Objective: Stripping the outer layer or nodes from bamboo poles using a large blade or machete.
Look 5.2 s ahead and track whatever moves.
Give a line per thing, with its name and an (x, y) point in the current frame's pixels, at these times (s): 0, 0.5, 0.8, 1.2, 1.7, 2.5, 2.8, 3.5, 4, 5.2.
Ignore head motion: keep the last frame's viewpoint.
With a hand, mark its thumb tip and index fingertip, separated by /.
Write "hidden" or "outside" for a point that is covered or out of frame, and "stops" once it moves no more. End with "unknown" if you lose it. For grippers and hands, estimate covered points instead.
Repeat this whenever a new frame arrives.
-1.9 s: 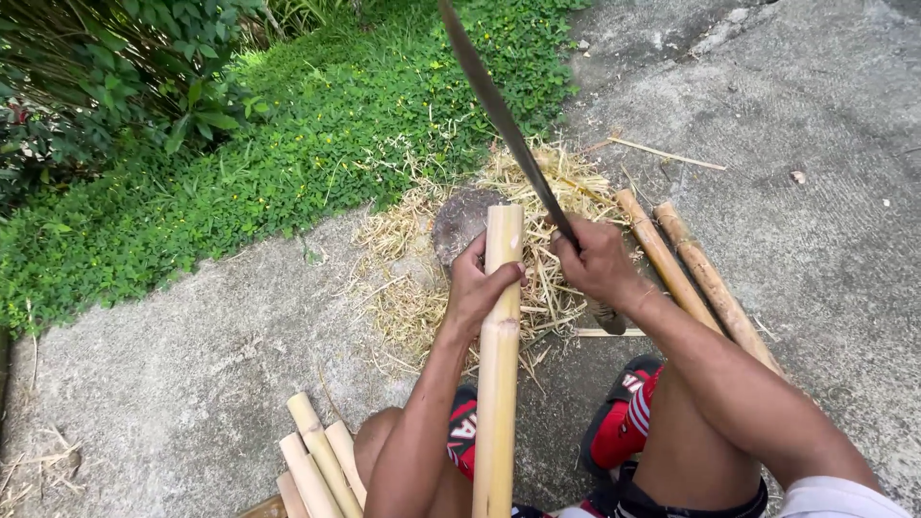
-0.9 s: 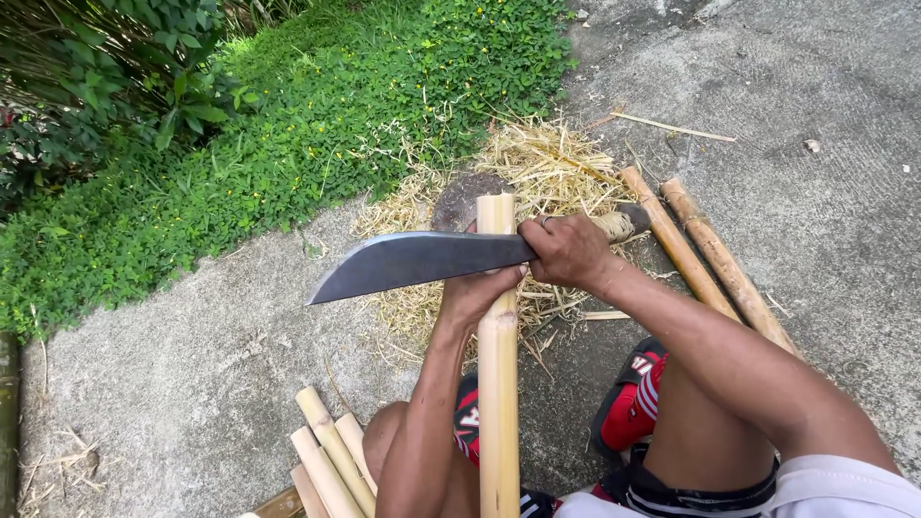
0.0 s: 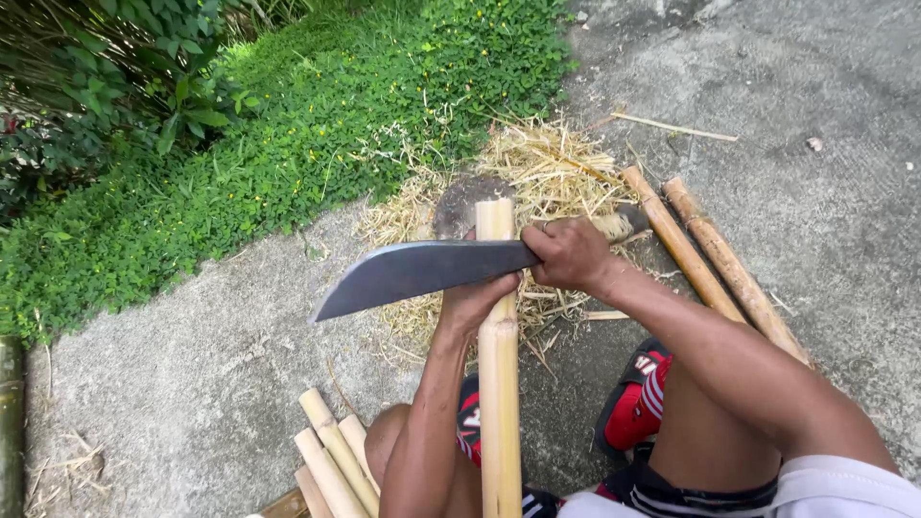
machete with wrapped handle: (482, 260) (488, 258) (487, 219) (491, 184) (477, 271) (495, 170) (480, 278) (489, 205) (487, 180) (487, 240)
left hand: (518, 277)/(495, 229) (512, 280)/(490, 230) (511, 280)/(490, 232) (511, 283)/(484, 222) (480, 246)/(491, 222) (472, 250)/(476, 214) (470, 244)/(477, 216) (472, 239)/(493, 221) (468, 238)/(481, 206) (463, 238)/(484, 217)
right hand: (538, 243)/(541, 241) (539, 221)/(546, 221) (546, 229)/(550, 224) (544, 204)/(552, 207) (534, 253)/(535, 248) (552, 204)/(560, 212) (536, 253)/(541, 250) (545, 214)/(555, 222) (550, 214)/(556, 220) (542, 221)/(551, 227)

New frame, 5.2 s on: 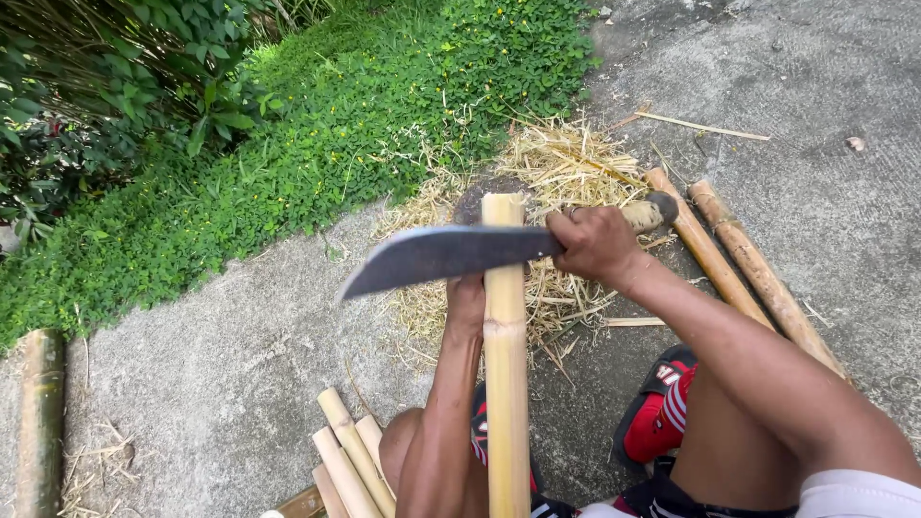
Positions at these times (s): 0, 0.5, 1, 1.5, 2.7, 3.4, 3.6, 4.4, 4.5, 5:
machete with wrapped handle: (504, 246) (495, 293) (529, 159) (496, 297) (519, 169) (509, 205) (495, 298) (517, 205) (510, 262) (510, 183)
left hand: (479, 243)/(500, 223) (474, 237)/(495, 215) (486, 252)/(504, 226) (478, 239)/(493, 211) (475, 243)/(492, 214) (475, 245)/(489, 221) (475, 242)/(490, 219) (477, 245)/(480, 211) (481, 249)/(478, 214) (483, 245)/(495, 212)
right hand: (559, 228)/(569, 234) (551, 272)/(557, 265) (583, 179)/(592, 195) (548, 264)/(556, 263) (570, 205)/(577, 212) (566, 223)/(573, 225) (555, 276)/(555, 268) (574, 234)/(580, 237) (567, 262)/(570, 260) (568, 219)/(570, 222)

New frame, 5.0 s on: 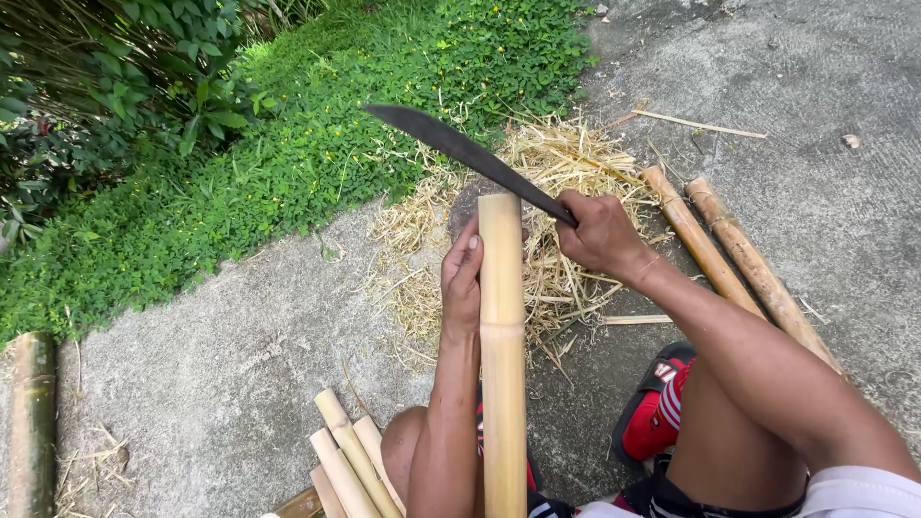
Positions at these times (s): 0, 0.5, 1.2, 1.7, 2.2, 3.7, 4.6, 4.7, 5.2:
machete with wrapped handle: (504, 176) (567, 151) (607, 138) (508, 214) (495, 296) (499, 260) (505, 280) (505, 278) (501, 285)
left hand: (477, 240)/(489, 206) (505, 237)/(517, 205) (510, 256)/(509, 209) (488, 247)/(501, 210) (471, 227)/(495, 207) (476, 234)/(488, 212) (478, 237)/(481, 210) stops
right hand: (562, 212)/(564, 216) (541, 201)/(537, 204) (566, 188)/(584, 199) (560, 243)/(562, 241) (549, 280)/(548, 269) (553, 251)/(559, 255) (549, 270)/(553, 250) (543, 260)/(554, 246) (545, 267)/(550, 265)

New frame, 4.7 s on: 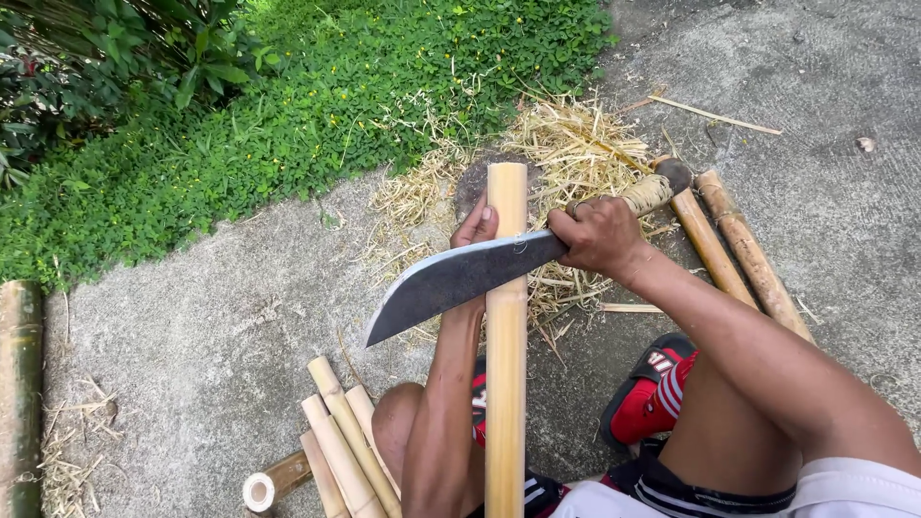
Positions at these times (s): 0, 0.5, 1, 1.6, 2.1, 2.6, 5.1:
machete with wrapped handle: (515, 256) (511, 263) (521, 185) (509, 232) (531, 152) (539, 150) (766, 261)
pale stripped bamboo pole: (505, 345) (500, 344) (502, 352) (505, 353) (502, 357) (509, 366) hidden
left hand: (492, 211)/(496, 184) (487, 211)/(490, 186) (490, 218)/(499, 196) (491, 218)/(497, 190) (486, 220)/(497, 195) (495, 228)/(511, 208) unknown
right hand: (555, 239)/(568, 226) (557, 247)/(562, 246) (581, 206)/(586, 216) (569, 236)/(574, 241) (585, 189)/(592, 204) (587, 173)/(596, 189) (735, 299)/(760, 292)

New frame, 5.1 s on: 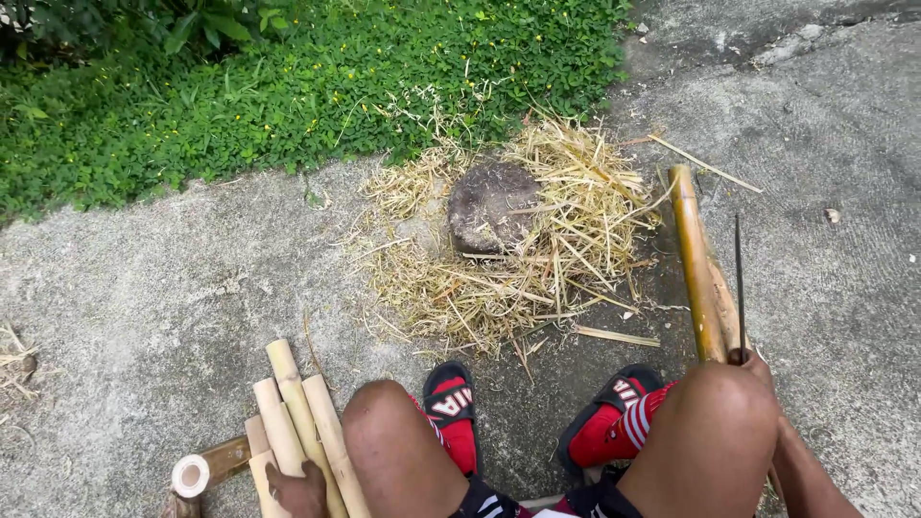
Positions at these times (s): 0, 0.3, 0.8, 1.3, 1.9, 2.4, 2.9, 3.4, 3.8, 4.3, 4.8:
machete with wrapped handle: (741, 324) (739, 273) (578, 237) (543, 311) (531, 333) (534, 355) (536, 378) (438, 294) (407, 279) (416, 280) (418, 276)
glossy golden-brown bamboo pole: (707, 317) (696, 278) (499, 225) (362, 232) (350, 235) (354, 241) (384, 250) (389, 284) (379, 282) (383, 280) (386, 275)
right hand: (709, 357)/(732, 352) (708, 323)/(727, 308) (582, 300)/(588, 257) (542, 334)/(534, 348) (524, 339)/(515, 345) (524, 370)/(518, 355) (526, 408)/(521, 404) (466, 352)/(460, 336) (450, 336)/(449, 325) (457, 334)/(457, 332) (456, 335)/(459, 334)

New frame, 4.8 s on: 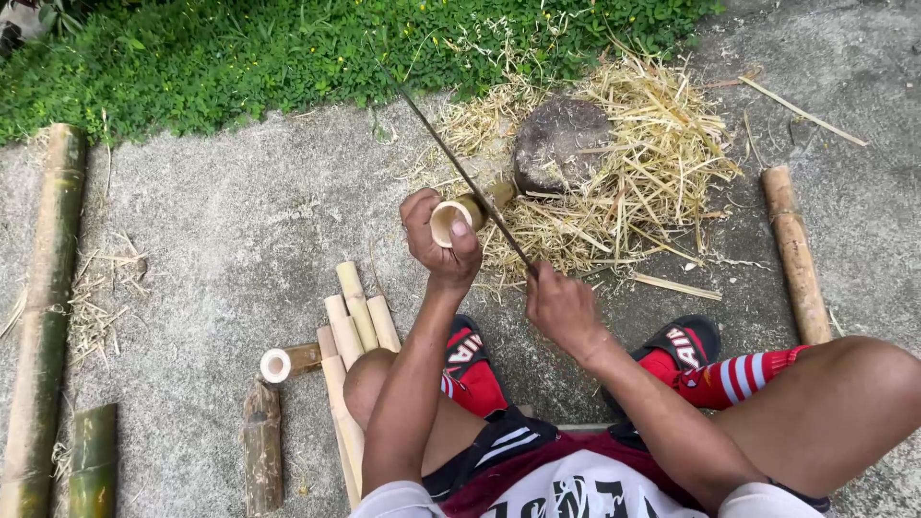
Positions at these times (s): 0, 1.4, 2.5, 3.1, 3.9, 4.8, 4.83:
machete with wrapped handle: (497, 219) (515, 210) (532, 219) (532, 238) (489, 244) stops
glossy golden-brown bamboo pole: (479, 207) (477, 214) (473, 209) (470, 213) (472, 227) stops
left hand: (459, 225)/(439, 205) (450, 224)/(433, 204) (450, 229)/(431, 209) (449, 232)/(431, 210) (436, 250)/(426, 224) stops
right hand: (532, 280)/(533, 280) (543, 292)/(535, 277) (538, 301)/(530, 289) (534, 294)/(531, 284) stops

